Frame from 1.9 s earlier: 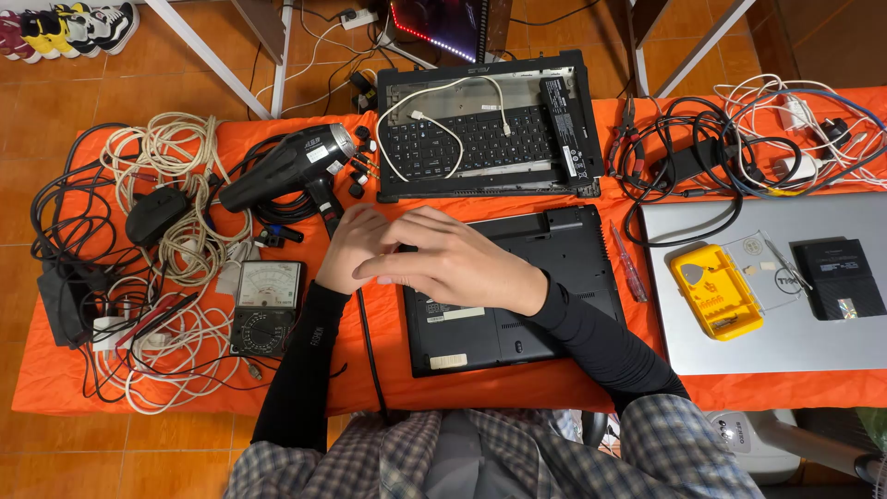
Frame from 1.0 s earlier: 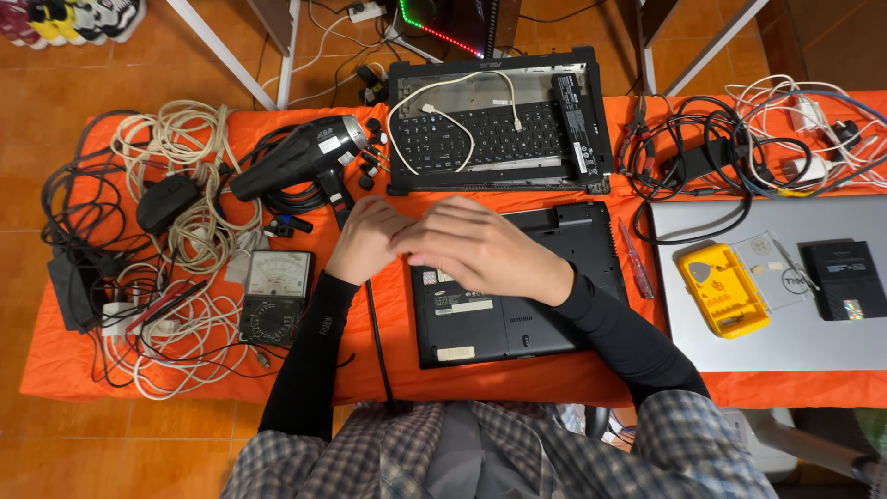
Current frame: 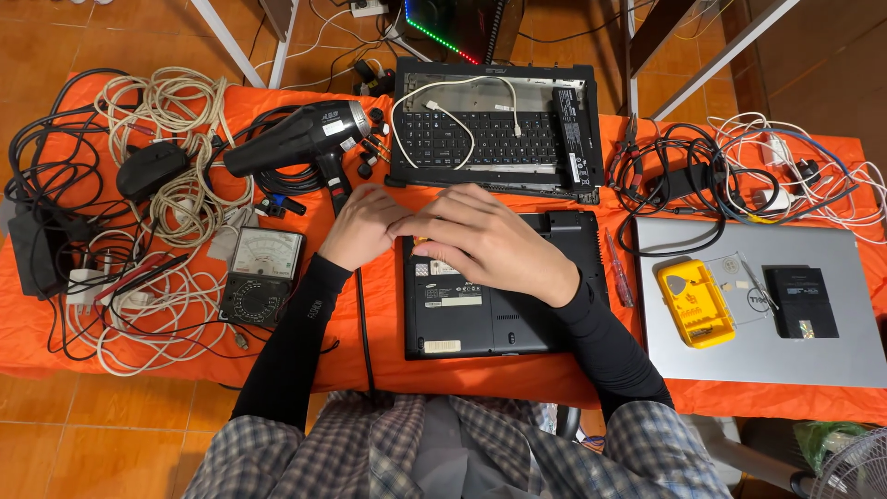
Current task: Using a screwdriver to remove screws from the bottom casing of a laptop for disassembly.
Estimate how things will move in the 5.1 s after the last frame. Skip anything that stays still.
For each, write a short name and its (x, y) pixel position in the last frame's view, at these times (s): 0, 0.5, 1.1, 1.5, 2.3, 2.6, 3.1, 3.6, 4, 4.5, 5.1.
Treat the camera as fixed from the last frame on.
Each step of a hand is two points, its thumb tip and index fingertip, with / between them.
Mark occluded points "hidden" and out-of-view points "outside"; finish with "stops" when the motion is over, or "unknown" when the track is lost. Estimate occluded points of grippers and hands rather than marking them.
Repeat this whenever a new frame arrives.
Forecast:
left hand: (400, 219)/(403, 220) (400, 219)/(406, 218) (406, 223)/(407, 219) (400, 219)/(410, 217) (407, 225)/(412, 221) (409, 228)/(412, 221) (415, 236)/(414, 221) stops
right hand: (418, 257)/(404, 230) (420, 255)/(404, 231) (420, 257)/(404, 234) (421, 257)/(403, 232) (419, 244)/(400, 225) (415, 249)/(398, 225) (425, 254)/(404, 230) (432, 252)/(409, 227) (408, 252)/(392, 230) (401, 265)/(387, 246) (408, 257)/(390, 233)

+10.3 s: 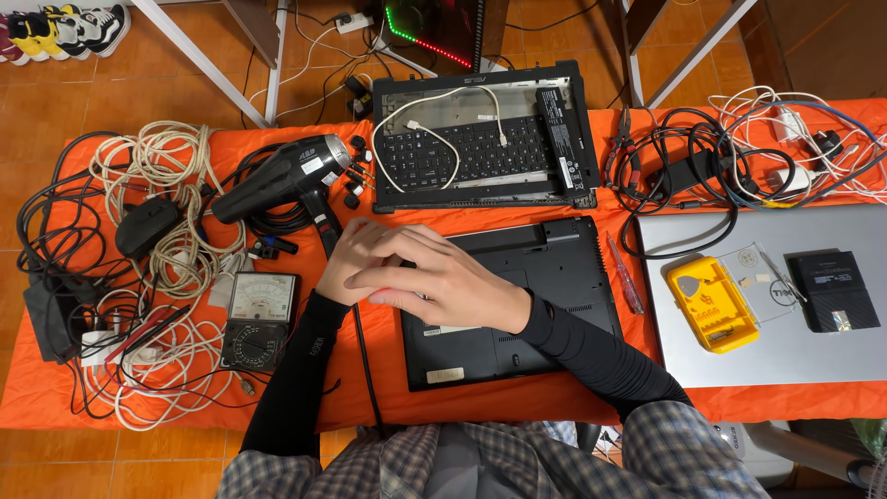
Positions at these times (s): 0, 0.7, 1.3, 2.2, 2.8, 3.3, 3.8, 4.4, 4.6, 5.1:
yellow and red screwdriver: hidden hidden (379, 279) (386, 282) (392, 284) (395, 290) (408, 282) (402, 279) stops
right hand: (376, 309)/(356, 286) (378, 297)/(352, 279) (382, 288)/(356, 270) (375, 308)/(355, 289) (396, 300)/(368, 273) (400, 303)/(374, 280) (416, 286)/(396, 266) (403, 291)/(383, 273) (392, 300)/(373, 282) (395, 289)/(387, 270)

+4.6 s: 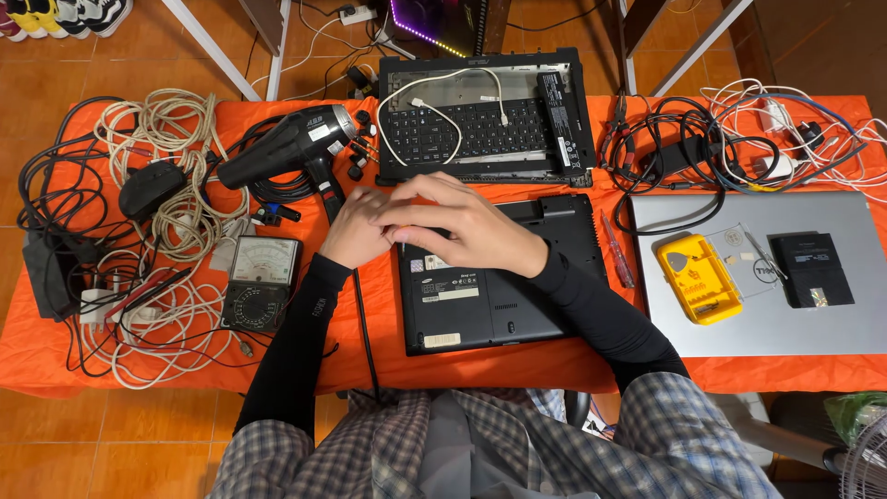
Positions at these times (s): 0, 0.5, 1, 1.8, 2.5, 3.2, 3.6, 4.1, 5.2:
yellow and red screwdriver: (407, 224) (408, 223) (405, 221) (391, 228) (391, 234) (390, 230) hidden hidden (380, 230)
right hand: (397, 242)/(379, 223) (398, 237)/(392, 217) (400, 232)/(389, 207) (387, 242)/(373, 226) (387, 252)/(363, 228) (387, 239)/(368, 223) (387, 243)/(376, 229) (384, 248)/(366, 230) (373, 244)/(355, 230)

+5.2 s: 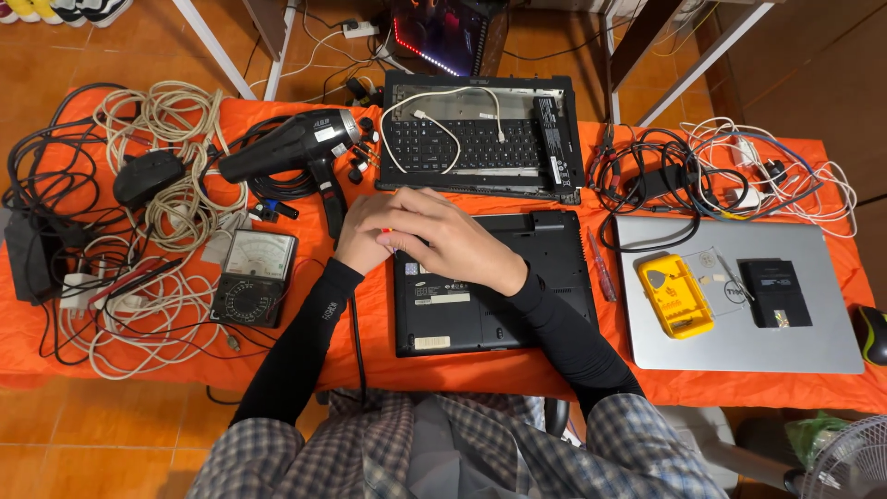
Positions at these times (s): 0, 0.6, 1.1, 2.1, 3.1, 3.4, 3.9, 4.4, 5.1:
yellow and red screwdriver: (388, 231) (386, 230) (395, 229) (401, 213) (748, 275) (840, 291) (829, 310) (830, 304) (647, 288)
left hand: (408, 221)/(402, 216) (407, 228)/(404, 221) (402, 233)/(397, 227) (418, 224)/(412, 219) (427, 222)/(427, 213) (413, 247)/(410, 227) (419, 301)/(407, 270) (466, 340)/(408, 267) (466, 353)/(406, 275)
right hand: (381, 245)/(364, 230) (383, 240)/(361, 225) (396, 240)/(372, 216) (398, 221)/(379, 195) (780, 204)/(803, 198) (882, 297)/outside (876, 321)/outside (874, 312)/outside (678, 281)/(694, 262)

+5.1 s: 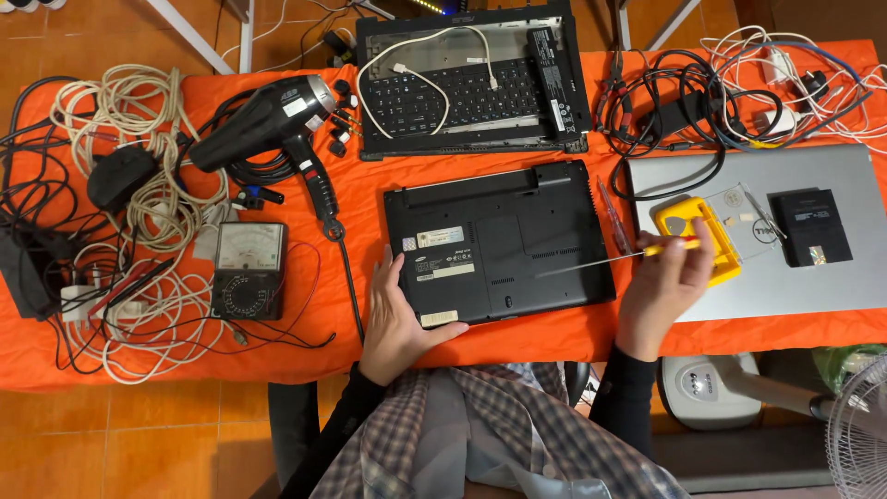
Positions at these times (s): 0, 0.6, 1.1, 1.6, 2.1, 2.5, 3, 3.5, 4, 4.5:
yellow and red screwdriver: (646, 251) (610, 256) (611, 255) (610, 249) (622, 239) (618, 238) (497, 271) (456, 302) (420, 335) (419, 351)
left hand: (462, 328)/(395, 254) (428, 300)/(389, 246) (411, 286)/(387, 245) (393, 179)/(390, 180) (379, 162)/(401, 152) (406, 175)/(406, 156) (388, 183)/(395, 196) unknown
right hand: (678, 242)/(695, 221) (633, 240)/(636, 219) (634, 240)/(638, 218) (632, 233)/(634, 212) (646, 223)/(650, 204) (647, 230)/(668, 204) (514, 269)/(533, 243) (463, 312)/(467, 290) (422, 356)/(400, 353) (427, 362)/(403, 372)

